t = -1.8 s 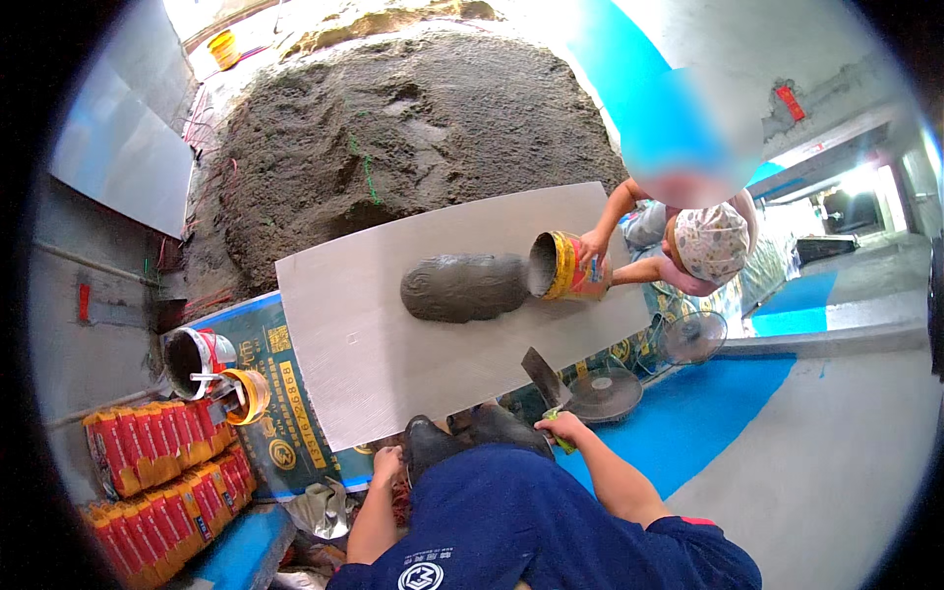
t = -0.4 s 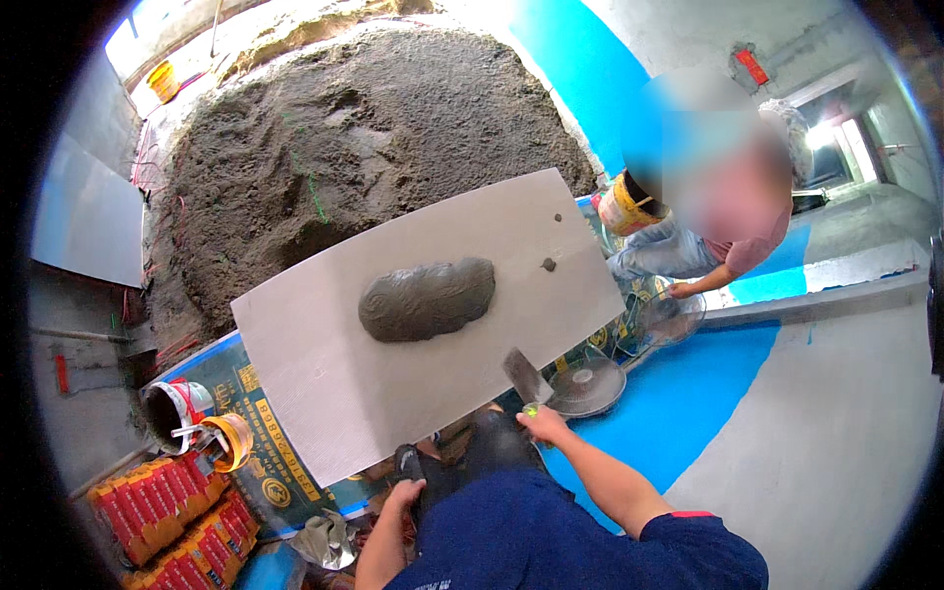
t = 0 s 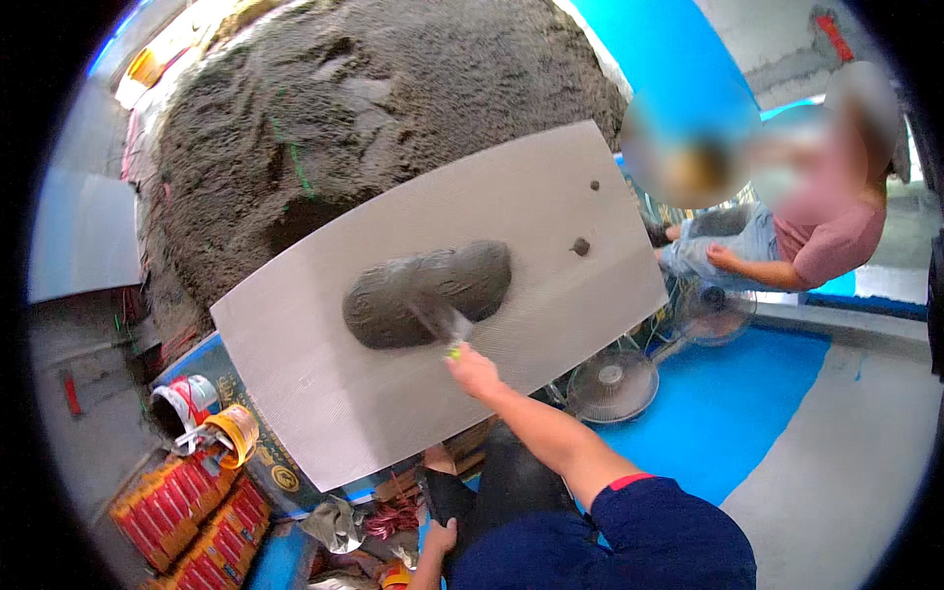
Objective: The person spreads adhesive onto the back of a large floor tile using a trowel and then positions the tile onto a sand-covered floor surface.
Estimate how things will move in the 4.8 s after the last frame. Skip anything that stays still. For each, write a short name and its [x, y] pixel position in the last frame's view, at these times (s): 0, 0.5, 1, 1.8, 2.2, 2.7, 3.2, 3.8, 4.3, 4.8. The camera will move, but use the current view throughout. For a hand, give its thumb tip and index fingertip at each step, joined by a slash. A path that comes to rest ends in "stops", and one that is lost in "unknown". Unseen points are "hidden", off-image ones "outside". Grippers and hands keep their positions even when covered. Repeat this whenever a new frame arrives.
metal trowel with green handle: [444, 322] [516, 272] [416, 333] [366, 302] [342, 390] [468, 224] [570, 248] [371, 320] [445, 341] [361, 429]
left hand: [454, 518]/[431, 522] [469, 506]/[421, 506] [479, 496]/[434, 496] [455, 492]/[414, 493] [453, 493]/[411, 494] [451, 494]/[408, 492] [454, 489]/[418, 486] [459, 490]/[418, 491] [462, 490]/[424, 494] [466, 484]/[432, 489]
right hand: [448, 359]/[463, 352] [520, 301]/[535, 298] [435, 360]/[443, 374] [390, 316]/[404, 335] [368, 411]/[378, 397] [473, 259]/[491, 259] [579, 264]/[574, 284] [390, 342]/[408, 351] [459, 373]/[478, 370] [383, 452]/[395, 449]

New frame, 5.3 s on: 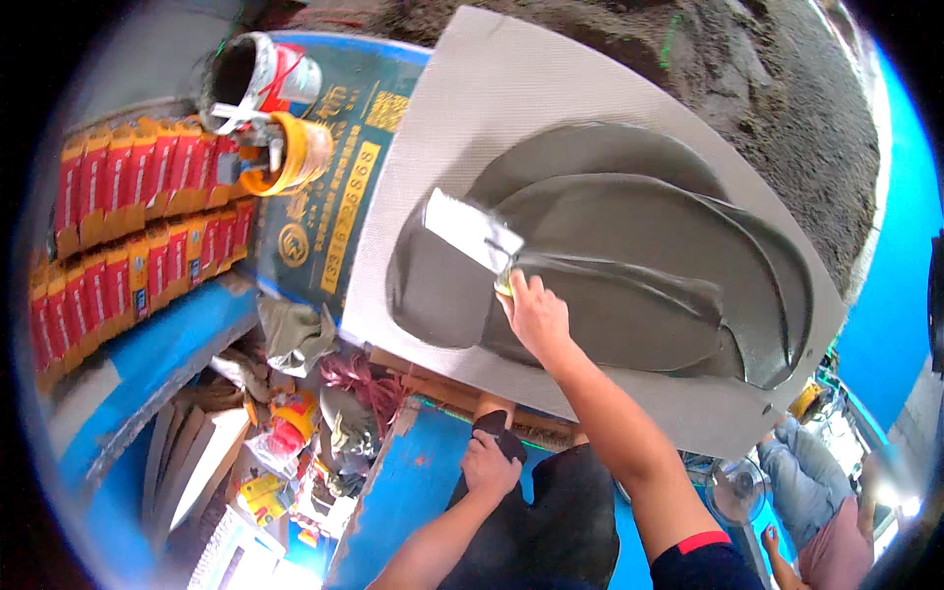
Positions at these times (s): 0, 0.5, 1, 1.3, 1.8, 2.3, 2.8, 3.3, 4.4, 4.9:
metal trowel with green handle: [476, 236] [728, 236] [665, 168] [514, 142] [445, 261] [528, 111] [615, 179] [670, 106] [607, 54] [521, 62]
right hand: [501, 297]/[518, 280] [712, 274]/[721, 277] [682, 210]/[668, 224] [537, 178]/[545, 199] [482, 302]/[503, 285] [532, 145]/[551, 157] [622, 222]/[628, 233] [679, 135]/[687, 149] [619, 76]/[628, 93] [564, 81]/[569, 109]

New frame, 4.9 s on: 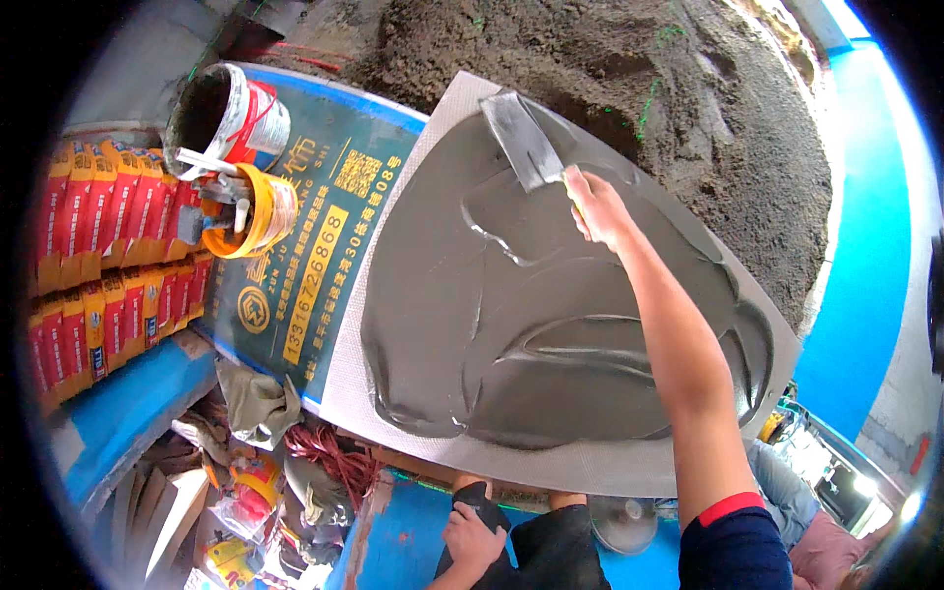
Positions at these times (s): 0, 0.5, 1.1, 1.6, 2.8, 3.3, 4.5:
metal trowel with green handle: [525, 145] [468, 274] [503, 112] [511, 120] [381, 395] [451, 295] [430, 406]
left hand: [500, 530]/[454, 505] [501, 527]/[457, 505] [496, 528]/[451, 505] [496, 528]/[452, 505] [549, 542]/[507, 533] [556, 539]/[520, 532] [542, 548]/[507, 541]
right hand: [570, 172]/[567, 198] [516, 313]/[539, 297] [539, 127]/[554, 149] [556, 141]/[568, 155] [412, 422]/[431, 410] [480, 340]/[501, 335] [449, 466]/[463, 455]

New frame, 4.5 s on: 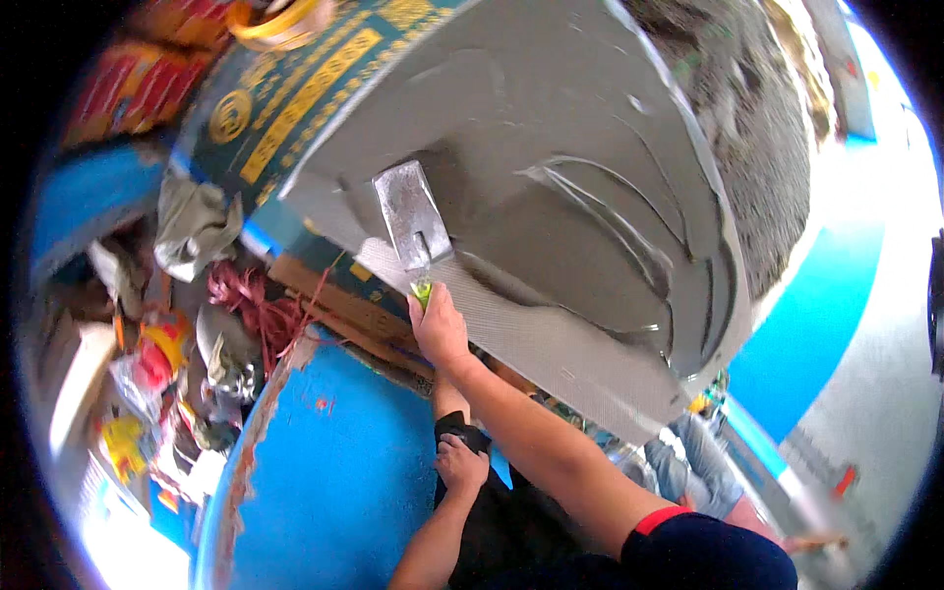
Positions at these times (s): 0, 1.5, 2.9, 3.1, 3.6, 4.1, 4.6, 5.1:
metal trowel with green handle: [413, 221] [678, 351] [607, 460] [619, 449] [643, 350] [626, 296] [678, 393] [676, 400]
left hand: [479, 453]/[440, 435] [475, 430]/[462, 396] [466, 406]/[470, 361] [468, 407]/[471, 359] [478, 422]/[473, 382] [478, 427]/[465, 387] [474, 422]/[466, 381] [476, 425]/[462, 387]
right hand: [412, 302]/[431, 294] [665, 367]/[653, 372] [599, 460]/[588, 455] [608, 462]/[596, 457] [632, 383]/[611, 380] [609, 336]/[613, 339] [669, 400]/[655, 404] [667, 407]/[657, 400]

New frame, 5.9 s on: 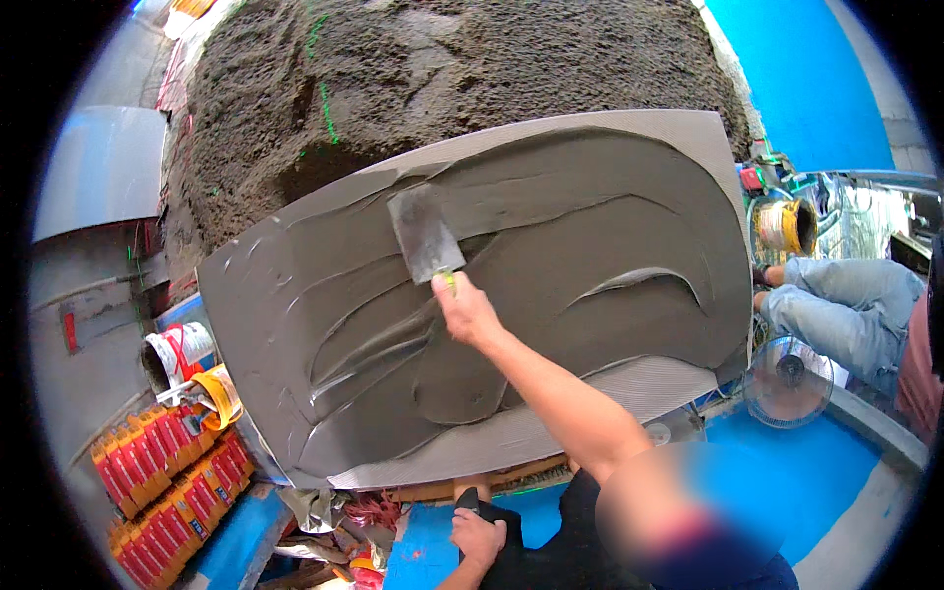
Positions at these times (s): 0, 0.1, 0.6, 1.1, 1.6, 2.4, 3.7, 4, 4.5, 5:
metal trowel with green handle: [428, 237] [394, 254] [537, 183] [670, 162] [717, 165] [562, 220] [722, 221] [708, 154] [714, 172] [696, 111]
left hand: [498, 523]/[455, 511] [497, 522]/[454, 510] [492, 521]/[448, 507] [514, 519]/[466, 506] [518, 521]/[470, 511] [520, 523]/[475, 516] [513, 518]/[470, 512] [521, 522]/[472, 514] [533, 520]/[484, 515] [538, 519]/[491, 515]
right hand: [440, 278]/[453, 285] [405, 296]/[425, 293] [531, 230]/[550, 235] [672, 195]/[679, 203] [718, 190]/[713, 205] [567, 272]/[584, 265] [710, 239]/[691, 244] [701, 170]/[682, 179] [714, 207]/[720, 214] [692, 122]/[684, 139]

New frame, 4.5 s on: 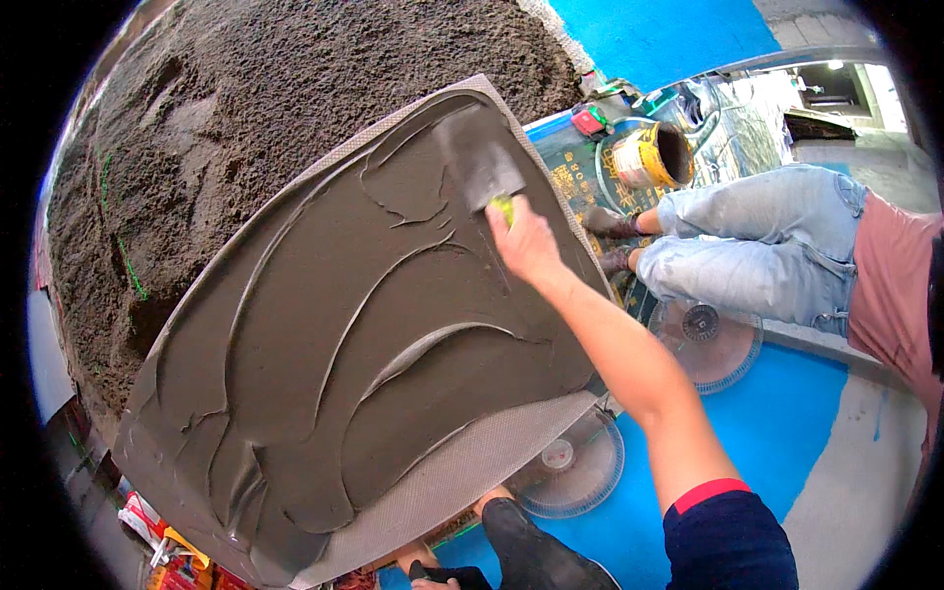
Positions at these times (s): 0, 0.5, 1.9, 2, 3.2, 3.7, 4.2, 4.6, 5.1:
metal trowel with green handle: [481, 162] [430, 95] [275, 345] [264, 318] [188, 312] [305, 190] [244, 453] [313, 512] [249, 499]
left hand: [457, 577]/[414, 585] [460, 577]/[419, 583] [468, 573]/[428, 582] [468, 572]/[428, 581] [474, 570]/[434, 579] [473, 571]/[432, 579] [471, 577]/[437, 582] [474, 572]/[442, 577] [477, 572]/[447, 576]
right hand: [491, 211]/[511, 211] [427, 112]/[429, 138] [326, 364]/[346, 346] [307, 336]/[327, 318] [212, 323]/[223, 294] [342, 235]/[359, 205] [267, 449]/[279, 429] [343, 511]/[331, 491] [271, 506]/[280, 487]

